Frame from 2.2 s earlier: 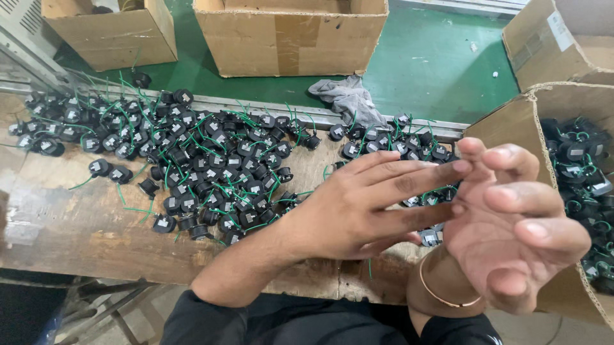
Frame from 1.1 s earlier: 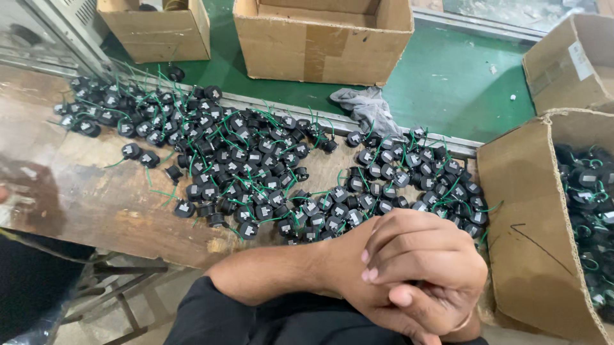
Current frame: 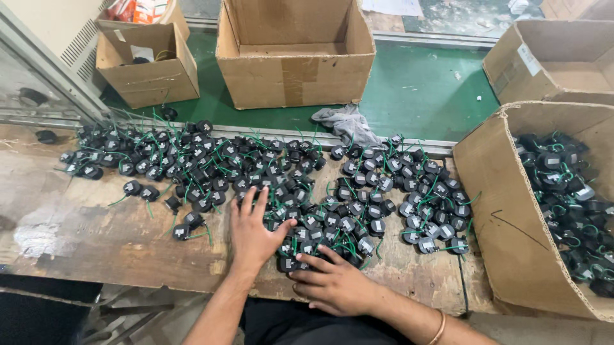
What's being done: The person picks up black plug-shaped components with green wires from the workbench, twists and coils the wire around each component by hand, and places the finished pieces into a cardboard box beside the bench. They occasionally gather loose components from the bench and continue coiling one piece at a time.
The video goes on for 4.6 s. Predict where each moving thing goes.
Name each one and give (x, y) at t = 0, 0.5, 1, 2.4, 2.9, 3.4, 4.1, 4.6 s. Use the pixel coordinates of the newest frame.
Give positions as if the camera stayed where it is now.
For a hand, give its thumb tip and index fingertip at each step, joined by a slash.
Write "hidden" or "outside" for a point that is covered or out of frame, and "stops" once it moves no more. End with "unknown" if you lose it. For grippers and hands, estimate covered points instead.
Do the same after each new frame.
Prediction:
pile of black components with green wires: (283, 201) (307, 196) (299, 189) (289, 188) (289, 188) (284, 186) (277, 193) (293, 194)
black component with green wire: (169, 113) (169, 113) (169, 113) hidden (159, 124) hidden hidden hidden
left hand: (294, 221)/(263, 189) (310, 198)/(291, 170) (213, 176)/(186, 154) (193, 106)/(165, 88) (183, 120)/(180, 116) (165, 149)/(164, 138) (187, 177)/(187, 154) (101, 218)/(84, 211)
right hand: (313, 305)/(297, 288) (313, 271)/(307, 264) (312, 272)/(307, 264) (297, 278)/(284, 267) (294, 275)/(283, 264) stops

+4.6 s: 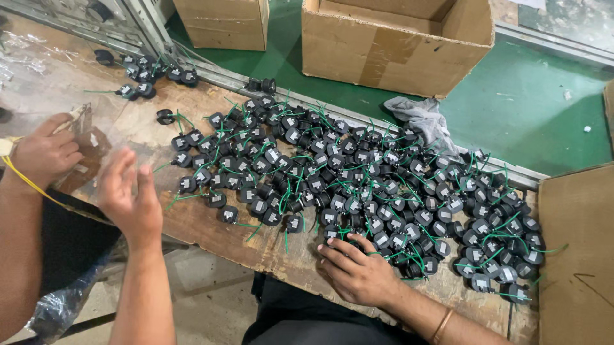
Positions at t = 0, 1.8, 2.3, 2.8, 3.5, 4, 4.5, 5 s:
black component with green wire: hidden hidden (421, 177) (430, 210) (451, 197) (609, 192) (602, 194) (460, 193)
left hand: (151, 164)/(135, 152) (275, 145)/(269, 145) (396, 157)/(406, 149) (426, 186)/(461, 179) (461, 199)/(452, 183) (353, 149)/(339, 127) (332, 137)/(338, 136) (419, 156)/(444, 150)

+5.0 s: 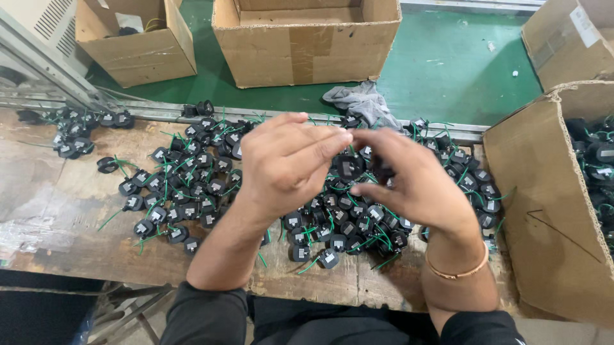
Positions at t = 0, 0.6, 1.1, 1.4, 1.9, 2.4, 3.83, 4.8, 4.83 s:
black component with green wire: (382, 171) hidden hidden hidden (471, 154) hidden hidden hidden hidden
black component with green wire: (347, 168) (365, 168) (361, 180) (447, 144) (515, 140) (471, 139) (365, 126) hidden hidden
black component with green wire: hidden hidden hidden hidden hidden hidden (350, 155) (369, 202) (368, 202)
left hand: (329, 146)/(346, 136) (352, 168)/(361, 152) (367, 171)/(366, 139) (329, 156)/(330, 132) (313, 172)/(316, 162) (307, 140)/(317, 139) (356, 148)/(347, 110) (331, 155)/(350, 145) (332, 154)/(349, 145)
right hand: (354, 192)/(354, 137) (356, 193)/(352, 156) (361, 190)/(361, 162) (414, 154)/(451, 94) (481, 141)/(503, 112) (439, 149)/(494, 81) (342, 172)/(346, 138) (367, 226)/(352, 202) (367, 226)/(353, 202)

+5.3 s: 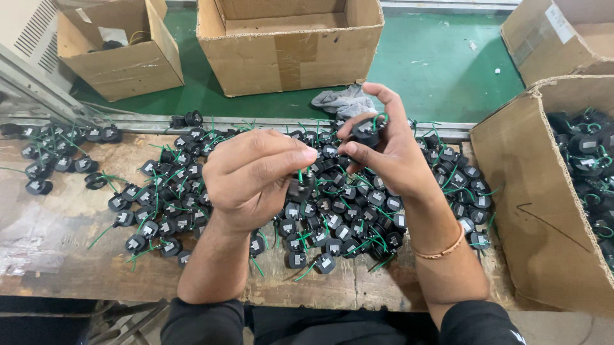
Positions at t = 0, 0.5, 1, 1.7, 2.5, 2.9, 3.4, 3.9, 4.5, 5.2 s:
black component with green wire: (299, 189) (325, 184) (338, 167) (348, 177) (340, 173) (340, 175) (346, 173) (464, 98) hidden hidden
left hand: (302, 154)/(308, 154) (320, 146)/(336, 136) (330, 156)/(337, 139) (353, 160)/(339, 156) (322, 163)/(336, 144) (324, 162)/(330, 147) (338, 162)/(335, 153) (342, 161)/(343, 129) (324, 184)/(328, 185) (321, 160)/(322, 161)
right hand: (346, 147)/(362, 92) (323, 203)/(318, 177) (331, 184)/(324, 154) (346, 183)/(337, 151) (343, 191)/(329, 152) (337, 197)/(326, 155) (340, 195)/(334, 157) (454, 122)/(455, 92) outside (460, 116)/(471, 79)

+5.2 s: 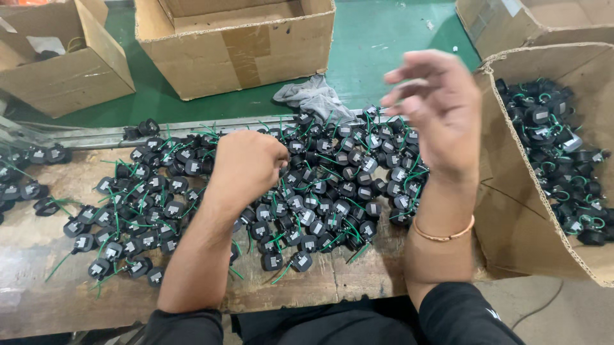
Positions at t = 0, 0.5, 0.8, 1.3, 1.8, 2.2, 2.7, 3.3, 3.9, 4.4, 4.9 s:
black component with green wire: hidden (291, 179) (310, 161) (299, 178) (368, 119) (363, 128) hidden hidden hidden hidden hidden
black component with green wire: hidden hidden hidden hidden hidden hidden (293, 183) (313, 149) (339, 148) (381, 118) hidden
left hand: (282, 159)/(283, 160) (289, 148)/(288, 141) (295, 160)/(300, 141) (305, 168)/(283, 153) (274, 173)/(273, 167) (267, 175)/(270, 176) (283, 150)/(286, 144) (303, 161)/(290, 150) (296, 151)/(284, 140) (296, 163)/(300, 167) (290, 149)/(298, 142)
right hand: (409, 103)/(415, 65) (290, 207)/(271, 165) (300, 185)/(294, 153) (289, 192)/(289, 160) (348, 127)/(347, 81) (333, 142)/(326, 105) (302, 208)/(284, 163) (304, 169)/(302, 136) (315, 167)/(330, 138) (356, 132)/(363, 89) (305, 200)/(290, 143)

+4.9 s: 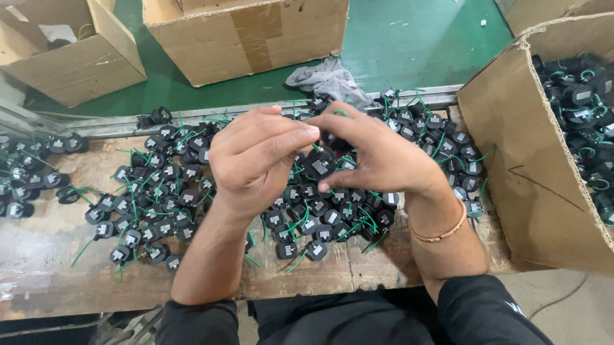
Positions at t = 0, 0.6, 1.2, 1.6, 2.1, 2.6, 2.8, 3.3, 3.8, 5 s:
black component with green wire: hidden hidden hidden (379, 111) (376, 114) (342, 113) hidden hidden hidden hidden
black component with green wire: (319, 163) (326, 148) (358, 137) (407, 125) (404, 129) (364, 121) (331, 161) (337, 139) (328, 157) hidden
black component with green wire: hidden hidden hidden hidden hidden (289, 142) (305, 155) (313, 137) (307, 138) hidden
left hand: (305, 138)/(313, 130) (324, 159)/(307, 142) (302, 134)/(286, 127) (280, 168)/(283, 154) (270, 169)/(279, 169) (266, 133)/(280, 128) (288, 132)/(296, 123) (288, 131)/(296, 118) (301, 130)/(289, 108) (289, 172)/(295, 165)
right hand: (320, 191)/(304, 130) (314, 174)/(309, 137) (325, 165)/(342, 130) (357, 145)/(389, 123) (355, 147)/(386, 123) (328, 144)/(323, 113) (312, 192)/(290, 151) (306, 162)/(303, 133) (300, 154)/(297, 113) outside

